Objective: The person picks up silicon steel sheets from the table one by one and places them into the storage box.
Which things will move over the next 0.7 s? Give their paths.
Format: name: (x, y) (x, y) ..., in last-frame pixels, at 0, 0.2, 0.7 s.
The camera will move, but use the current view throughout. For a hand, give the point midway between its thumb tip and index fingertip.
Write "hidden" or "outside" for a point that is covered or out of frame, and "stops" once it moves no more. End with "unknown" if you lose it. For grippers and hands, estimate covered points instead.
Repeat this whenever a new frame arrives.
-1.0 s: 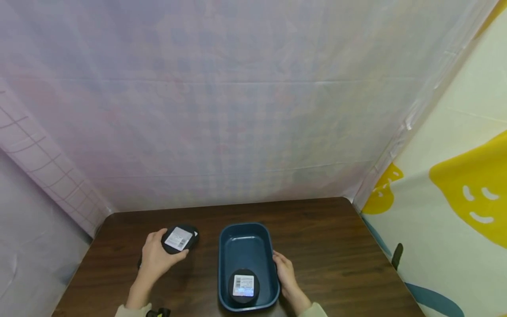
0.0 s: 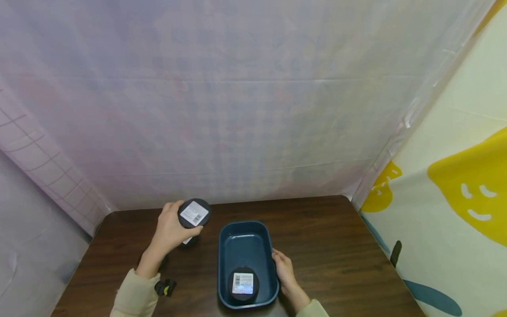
black round steel sheet with white label: (194, 213) (200, 212) (213, 211)
left hand: (191, 214) (196, 212) (210, 211)

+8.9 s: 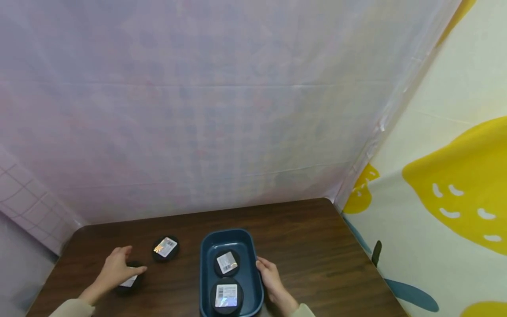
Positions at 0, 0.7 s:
left hand: (138, 257) (125, 276)

